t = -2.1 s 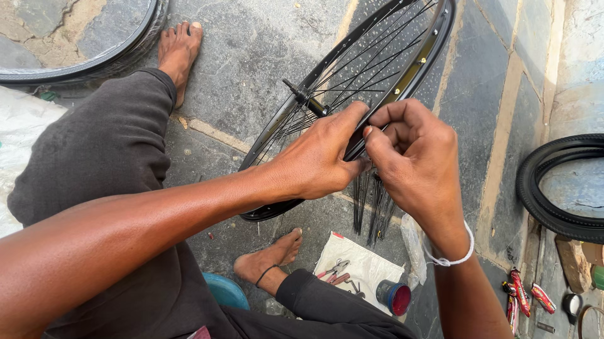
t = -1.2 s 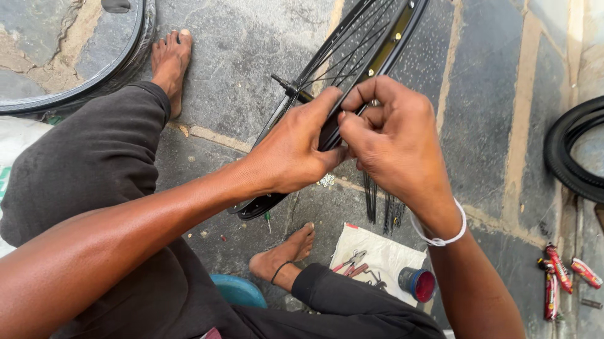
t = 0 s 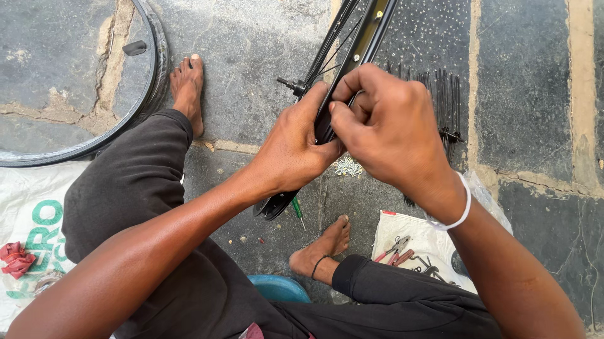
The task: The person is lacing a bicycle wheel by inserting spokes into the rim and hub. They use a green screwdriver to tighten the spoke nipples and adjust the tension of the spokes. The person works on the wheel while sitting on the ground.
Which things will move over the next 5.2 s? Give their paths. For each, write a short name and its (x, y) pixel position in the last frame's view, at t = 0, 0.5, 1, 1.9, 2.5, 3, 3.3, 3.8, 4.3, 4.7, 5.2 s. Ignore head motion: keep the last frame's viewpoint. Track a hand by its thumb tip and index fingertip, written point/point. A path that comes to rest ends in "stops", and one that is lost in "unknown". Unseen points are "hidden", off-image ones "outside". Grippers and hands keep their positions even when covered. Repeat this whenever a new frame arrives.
black spoked bicycle wheel: (326, 94) (322, 98) (321, 94) (331, 97) (321, 94) (303, 97) (305, 95) (327, 92) (331, 97) (332, 108) (334, 107)
small silver spoke nipple: hidden hidden hidden hidden (384, 105) (333, 120) hidden hidden hidden hidden hidden
left hand: (344, 139)/(336, 108) (349, 144)/(337, 80) (337, 136)/(313, 105) (351, 140)/(329, 114) (353, 144)/(342, 116) (350, 140)/(336, 120) (352, 138)/(338, 118) (314, 92)/(313, 70) (299, 82)/(298, 64) (282, 84)/(282, 68) (279, 87)/(278, 67)
right hand: (338, 105)/(344, 96) (334, 88)/(344, 89) (320, 114)/(320, 100) (352, 187)/(354, 189) (394, 112)/(390, 103) (344, 121)/(344, 79) (338, 121)/(341, 74) (322, 98)/(300, 94) (329, 86)/(301, 84) (289, 90)/(271, 100) (287, 94)/(265, 103)

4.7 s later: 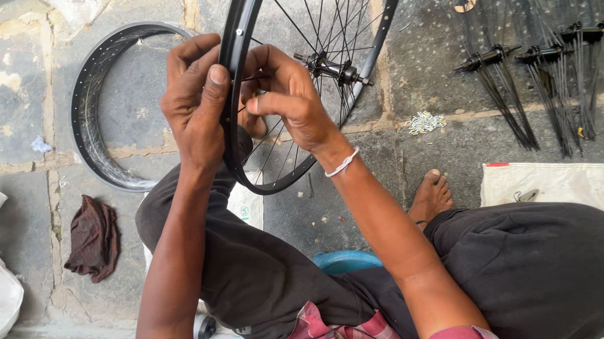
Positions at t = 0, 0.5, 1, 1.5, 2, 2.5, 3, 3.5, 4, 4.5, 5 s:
black spoked bicycle wheel: (311, 66) (313, 64) (308, 63) (314, 64) (301, 56) (299, 50) (302, 53) (300, 51) (306, 48) (311, 53) (289, 56)
left hand: (223, 71)/(230, 51) (219, 77)/(223, 52) (215, 81)/(220, 54) (223, 80)/(226, 50) (239, 81)/(249, 61) (288, 106)/(252, 31) (315, 100)/(275, 45) (310, 94)/(273, 40) (314, 94)/(283, 39) (302, 99)/(288, 36) (300, 106)/(271, 77)
right hand: (246, 71)/(240, 88) (247, 76)/(235, 94) (243, 79)/(230, 89) (243, 87)/(228, 79) (330, 102)/(329, 98) (295, 95)/(308, 44) (328, 71)/(335, 88) (325, 73)/(332, 85) (334, 67)/(339, 80) (322, 63)/(313, 58) (443, 116)/(436, 119)

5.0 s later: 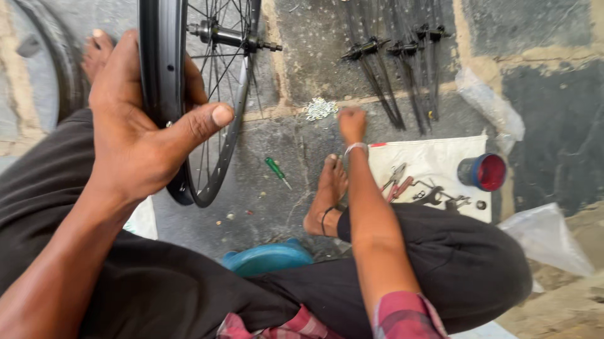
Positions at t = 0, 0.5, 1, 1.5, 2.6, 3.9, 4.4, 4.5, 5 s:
black spoked bicycle wheel: (208, 52) (175, 26) (167, 44) (152, 53) (210, 49) (233, 44) (236, 42) (237, 40) (219, 25)
left hand: (229, 112)/(186, 77) (244, 99)/(209, 46) (250, 113)/(216, 66) (249, 109)/(212, 67) (113, 69)/(124, 32) (106, 79)/(117, 38) (114, 72)/(123, 31) (118, 68)/(124, 29) (234, 96)/(178, 66)
right hand: (345, 109)/(339, 112) (333, 122)/(337, 120) (213, 38)/(198, 1) (193, 68)/(168, 19) (164, 66)/(138, 69) (160, 98)/(132, 77) (136, 76)/(130, 101) (159, 111)/(133, 57) (234, 85)/(231, 73)

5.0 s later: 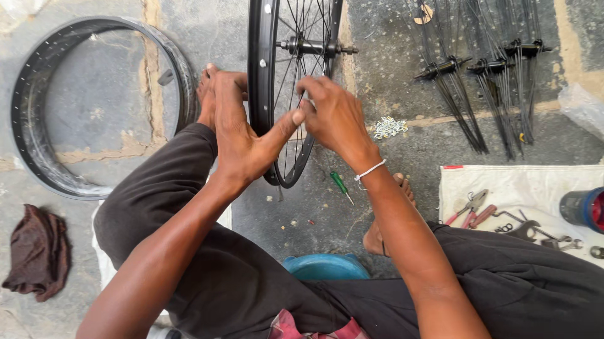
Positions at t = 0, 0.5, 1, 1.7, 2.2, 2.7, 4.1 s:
black spoked bicycle wheel: (297, 52) (269, 74) (256, 95) (259, 73) (243, 80) (250, 88) (266, 98)
left hand: (302, 109)/(263, 85) (296, 89)/(266, 48) (298, 130)/(256, 90) (327, 125)/(297, 105) (314, 121)/(283, 110) (327, 115)/(293, 93) (223, 133)/(217, 102)
right hand: (303, 101)/(302, 90) (406, 97)/(407, 94) (399, 145)/(400, 142) (378, 149)/(392, 133) (404, 109)/(381, 103) (283, 69)/(282, 60) (246, 124)/(229, 128)

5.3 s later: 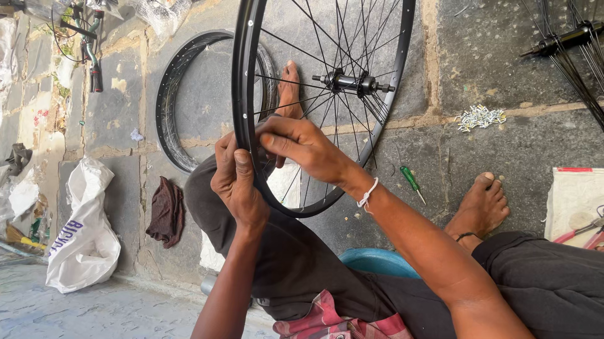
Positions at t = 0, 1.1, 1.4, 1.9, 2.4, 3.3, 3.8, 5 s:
black spoked bicycle wheel: (328, 80) (320, 47) (324, 40) (338, 44) (334, 36) (325, 37) (327, 47) (300, 52)
left hand: (242, 153)/(249, 132) (259, 96)/(265, 89) (311, 100)/(289, 67) (355, 113)/(320, 76) (350, 96)/(314, 64) (332, 101)/(315, 60) (345, 94)/(317, 67) (339, 102)/(318, 76)
right hand: (263, 151)/(254, 140) (350, 89)/(353, 82) (361, 96)/(344, 89) (379, 63)/(385, 70) (366, 84)/(374, 78) (369, 75)/(373, 71) (377, 64)/(379, 40) (465, 45)/(461, 47)

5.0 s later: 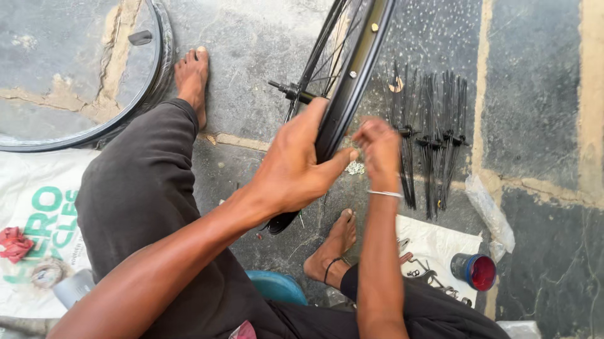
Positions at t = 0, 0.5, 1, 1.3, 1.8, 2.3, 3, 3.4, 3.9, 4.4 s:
black spoked bicycle wheel: (330, 99) (314, 104) (309, 100) (307, 89) (346, 113) (349, 109) (351, 110) (353, 110) (319, 114) (326, 107)
left hand: (352, 153)/(339, 125) (347, 159)/(334, 124) (346, 155)/(331, 123) (316, 119)/(302, 129) (294, 108)/(295, 96) (289, 109)/(290, 87) (288, 111)/(289, 90) (288, 115)/(291, 91) (286, 85)/(292, 73) (318, 134)/(297, 117)
right hand: (367, 125)/(364, 125) (341, 129)/(338, 96) (335, 125)/(331, 80) (366, 98)/(372, 87) (299, 113)/(273, 113) (303, 112)/(277, 128) (307, 114)/(281, 126) (299, 114)/(276, 121) (329, 104)/(316, 104) (352, 195)/(361, 190)

